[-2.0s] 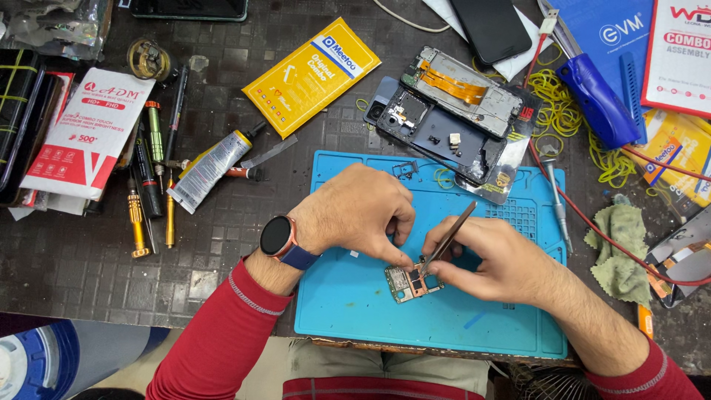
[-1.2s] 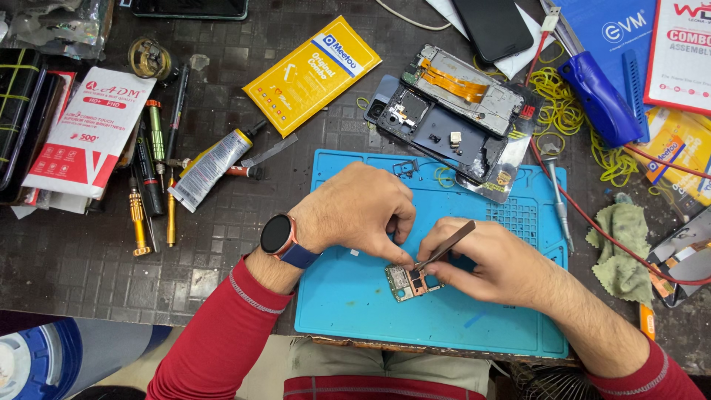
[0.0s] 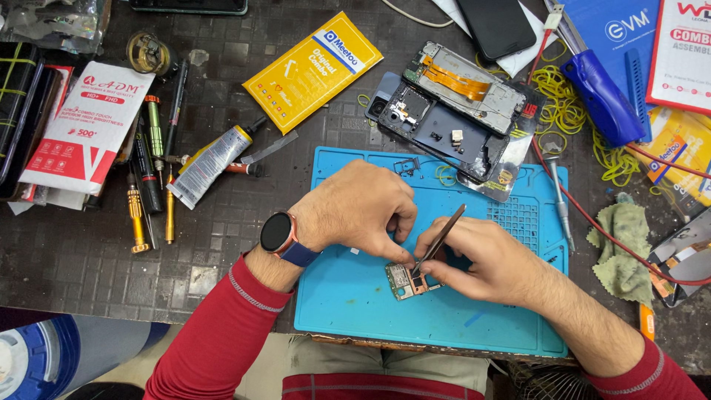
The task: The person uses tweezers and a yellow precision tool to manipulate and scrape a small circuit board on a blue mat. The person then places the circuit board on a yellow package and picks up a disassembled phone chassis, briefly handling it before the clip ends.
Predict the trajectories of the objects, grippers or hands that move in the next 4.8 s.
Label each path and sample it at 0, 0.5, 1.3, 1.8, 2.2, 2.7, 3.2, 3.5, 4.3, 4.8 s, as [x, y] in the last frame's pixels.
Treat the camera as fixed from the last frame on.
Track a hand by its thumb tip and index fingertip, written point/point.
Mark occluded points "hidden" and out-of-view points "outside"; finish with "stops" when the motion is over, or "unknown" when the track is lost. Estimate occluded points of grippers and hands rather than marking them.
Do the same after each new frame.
small green circuit board: [413, 279] [415, 275] [428, 254] [432, 257] [433, 263] [421, 268] [420, 271] [422, 274] [416, 270] [416, 270]
metal tweezers: [440, 238] [473, 219] [618, 119] [677, 107] [552, 139] [555, 143] [551, 137] stops
left hand: [405, 266]/[392, 236] [415, 273]/[398, 242] [433, 261]/[428, 256] [433, 281]/[453, 250] [431, 272]/[437, 258] [425, 268]/[431, 252] [426, 270]/[426, 250] [430, 273]/[429, 253] [435, 225]/[421, 217] [424, 198]/[411, 192]
right hand: [427, 271]/[425, 252] [447, 249]/[447, 232] [572, 160]/[554, 150] [657, 142]/[651, 107] [565, 155]/[559, 134] [552, 157]/[561, 134] [708, 124]/[690, 127] outside outside outside

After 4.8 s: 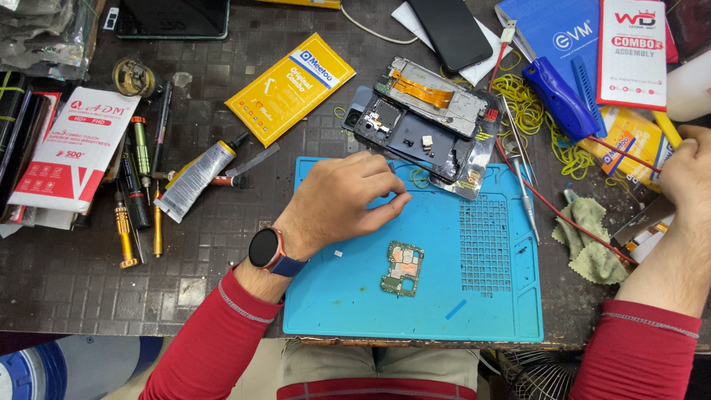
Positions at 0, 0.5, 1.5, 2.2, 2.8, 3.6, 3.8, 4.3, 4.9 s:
yellow precision cutter knife: [669, 130] [666, 130] hidden [485, 157] [523, 160] [459, 320] [459, 320] [458, 321] [460, 329]
left hand: [406, 199]/[393, 194] [410, 206]/[398, 201] [413, 273]/[401, 243] [400, 296]/[401, 245] [404, 275]/[390, 246] [407, 263]/[393, 250] [407, 262]/[394, 251] [409, 270]/[395, 250] [409, 269]/[393, 250]
right hand: [693, 141]/[685, 131] [673, 143]/[679, 141] [693, 107]/[691, 105] [471, 194]/[474, 167] [493, 177]/[490, 161] [435, 300]/[449, 297] [435, 300]/[449, 297] [433, 301]/[447, 298] [433, 305]/[447, 305]

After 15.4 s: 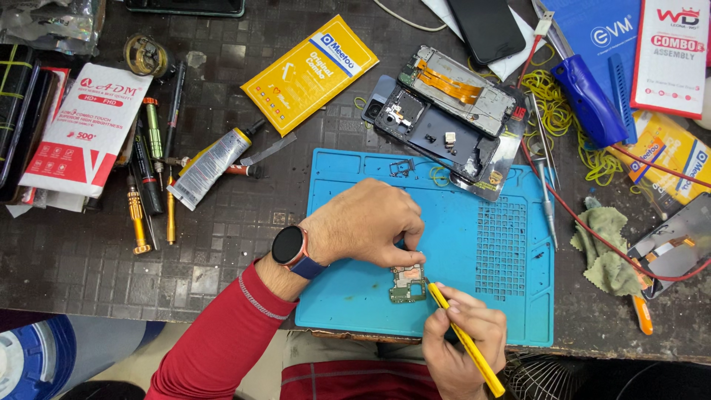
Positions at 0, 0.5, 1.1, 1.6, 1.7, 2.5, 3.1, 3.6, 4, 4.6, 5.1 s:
yellow precision cutter knife: [465, 338] [465, 337] [468, 331] [466, 329] [465, 329] [500, 298] [493, 297] [482, 290] [483, 291] [482, 292] [487, 296]
right hand: [437, 304]/[456, 309] [441, 306]/[455, 307] [444, 303]/[459, 301] [441, 302]/[456, 301] [440, 301]/[455, 301] [479, 291]/[486, 283] [469, 291]/[480, 282] [456, 289]/[470, 280] [457, 290]/[471, 280] [455, 291]/[469, 281] [458, 293]/[475, 285]

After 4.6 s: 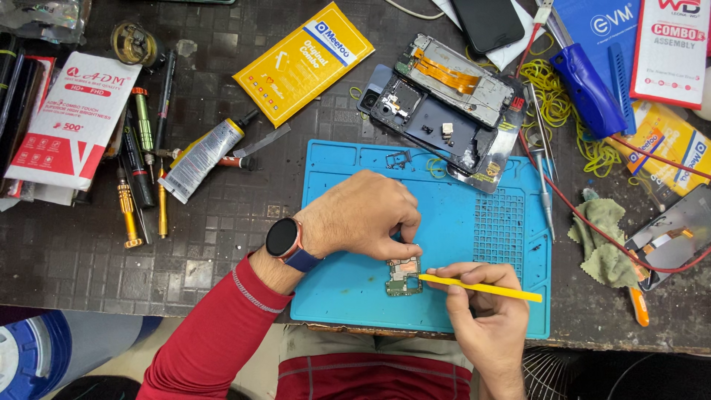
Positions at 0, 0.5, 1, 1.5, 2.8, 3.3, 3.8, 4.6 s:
small green circuit board: [403, 271] [403, 271] [405, 272] [405, 272] [409, 273] [408, 271] [406, 273] [392, 174]
yellow precision cutter knife: [479, 287] [484, 291] [488, 294] [478, 296] [500, 293] [524, 290] [527, 291] [535, 292]
left hand: [414, 255]/[395, 238] [413, 254]/[394, 239] [414, 256]/[395, 239] [413, 255]/[395, 238] [416, 257]/[397, 240] [382, 297]/[435, 247] [391, 287]/[410, 254] [366, 185]/[396, 192]
right hand: [452, 286]/[466, 276] [454, 288]/[471, 280] [458, 289]/[475, 282] [449, 292]/[466, 282] [470, 285]/[491, 280] [501, 282]/[519, 274] [505, 285]/[521, 274] [513, 285]/[532, 275]

